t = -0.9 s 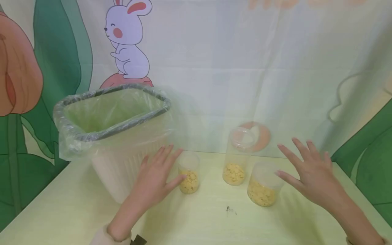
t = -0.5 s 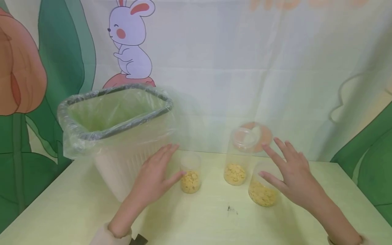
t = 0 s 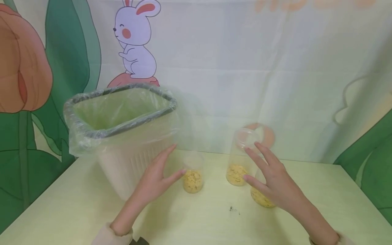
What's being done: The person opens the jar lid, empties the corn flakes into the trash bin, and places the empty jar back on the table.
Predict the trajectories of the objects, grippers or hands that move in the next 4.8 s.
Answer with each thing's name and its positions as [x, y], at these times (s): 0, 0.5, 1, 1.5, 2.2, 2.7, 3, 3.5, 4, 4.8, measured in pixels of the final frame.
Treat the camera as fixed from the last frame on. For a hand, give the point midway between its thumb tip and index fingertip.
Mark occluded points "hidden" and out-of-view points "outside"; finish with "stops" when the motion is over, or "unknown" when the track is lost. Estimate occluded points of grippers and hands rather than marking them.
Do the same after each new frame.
small clear jar of corn flakes: [193, 174] [193, 174] [193, 174] [193, 174] [193, 174] [193, 174] [193, 174] [194, 175] [198, 177] [206, 179]
clear round jar lid: [193, 159] [193, 159] [193, 159] [193, 159] [193, 159] [193, 159] [193, 159] [195, 160] [197, 162] [200, 166]
left hand: [181, 154] [181, 158] [184, 161] [186, 162] [190, 159] [194, 157] [196, 158] [197, 159] [200, 161] [203, 163]
right hand: [241, 159] [224, 159] [215, 160] [209, 159] [199, 163] [195, 165] [193, 166] [194, 167] [197, 169] [203, 175]

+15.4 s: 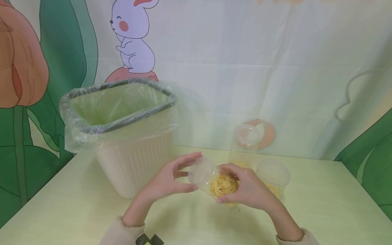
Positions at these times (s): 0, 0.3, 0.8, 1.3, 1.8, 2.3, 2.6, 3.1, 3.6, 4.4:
small clear jar of corn flakes: [219, 182] [220, 181] [220, 181] [220, 182] [220, 181] [223, 177] [226, 175] stops
clear round jar lid: [202, 171] [203, 170] [202, 170] [202, 170] [200, 168] [192, 165] [189, 165] [187, 170] [186, 176] [185, 186]
left hand: [200, 165] [201, 165] [200, 166] [201, 165] [199, 163] [192, 161] [189, 159] [188, 165] [188, 170] [188, 176]
right hand: [214, 179] [215, 178] [215, 178] [214, 179] [215, 178] [221, 174] stops

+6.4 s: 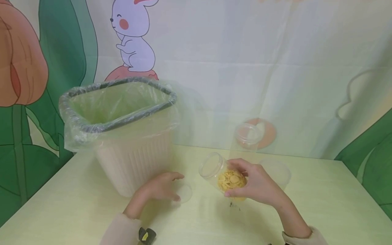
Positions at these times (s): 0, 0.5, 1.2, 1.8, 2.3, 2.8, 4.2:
left hand: [183, 182] [187, 175] [186, 166] [173, 151] [148, 137] [114, 125] [91, 121]

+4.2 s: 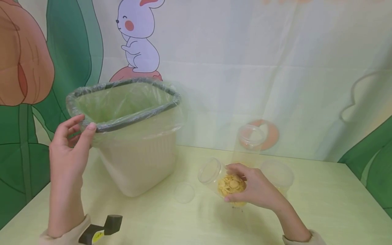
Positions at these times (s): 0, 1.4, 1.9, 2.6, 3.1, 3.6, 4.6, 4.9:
small clear jar of corn flakes: [225, 182] [220, 162] [217, 154] [212, 139] [204, 124] [197, 112] [189, 92] [186, 89]
right hand: [222, 179] [218, 159] [215, 152] [209, 137] [203, 125] [197, 115] [188, 96] [187, 92]

